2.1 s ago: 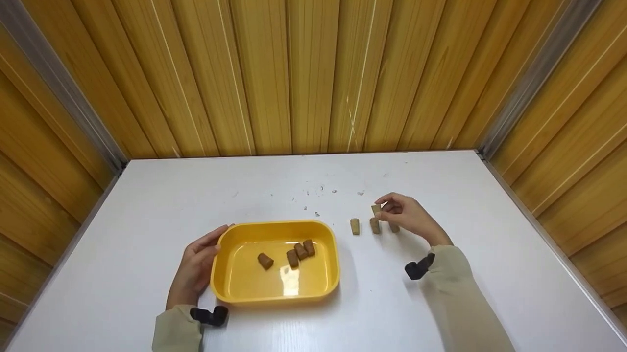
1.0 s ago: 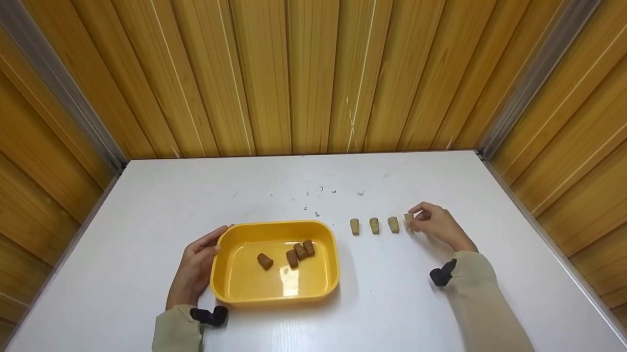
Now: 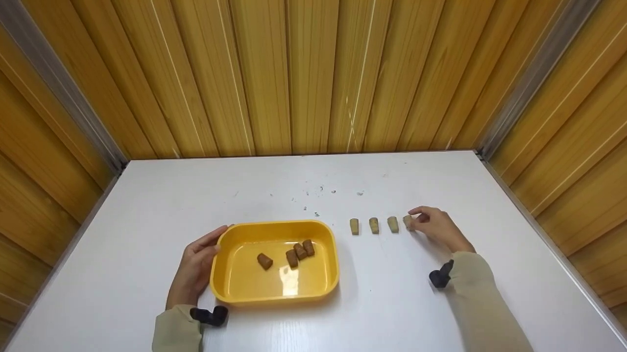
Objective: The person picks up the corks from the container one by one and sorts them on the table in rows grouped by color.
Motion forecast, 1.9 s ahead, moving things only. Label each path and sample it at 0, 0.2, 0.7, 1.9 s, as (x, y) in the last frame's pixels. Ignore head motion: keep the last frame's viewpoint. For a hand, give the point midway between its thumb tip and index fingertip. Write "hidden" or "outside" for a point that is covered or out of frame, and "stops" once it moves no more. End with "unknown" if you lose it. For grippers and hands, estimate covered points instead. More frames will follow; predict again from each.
right hand: (414, 223) (414, 221) (413, 218) (375, 205)

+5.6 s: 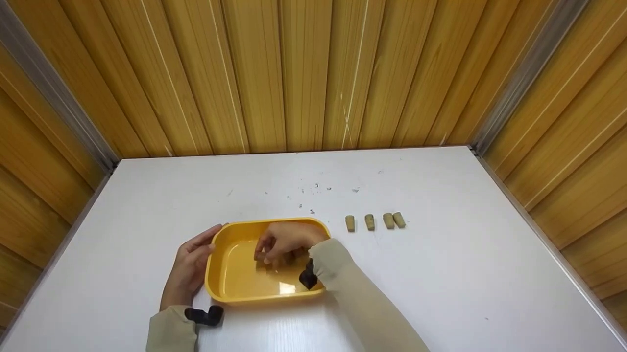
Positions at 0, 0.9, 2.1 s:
dark brown cork: (261, 256) (284, 236) (340, 229)
right hand: (266, 264) (290, 242) (345, 233)

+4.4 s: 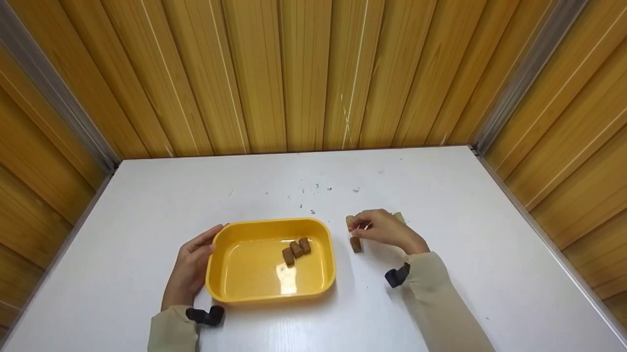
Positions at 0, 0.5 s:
right hand: (357, 235) (342, 225)

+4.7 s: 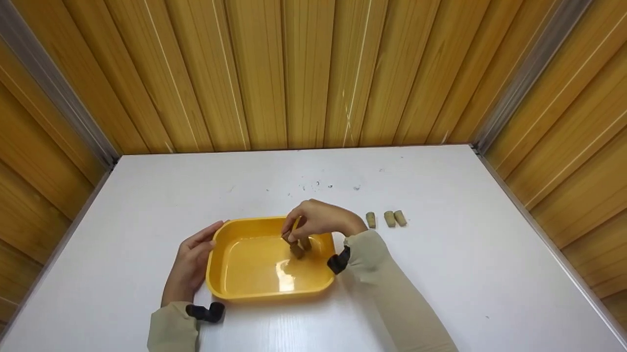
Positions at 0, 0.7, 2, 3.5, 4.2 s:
dark brown cork: (289, 238) (312, 222) (363, 229) (378, 239) (377, 239)
right hand: (292, 242) (315, 223) (366, 229) (380, 238) (381, 235)

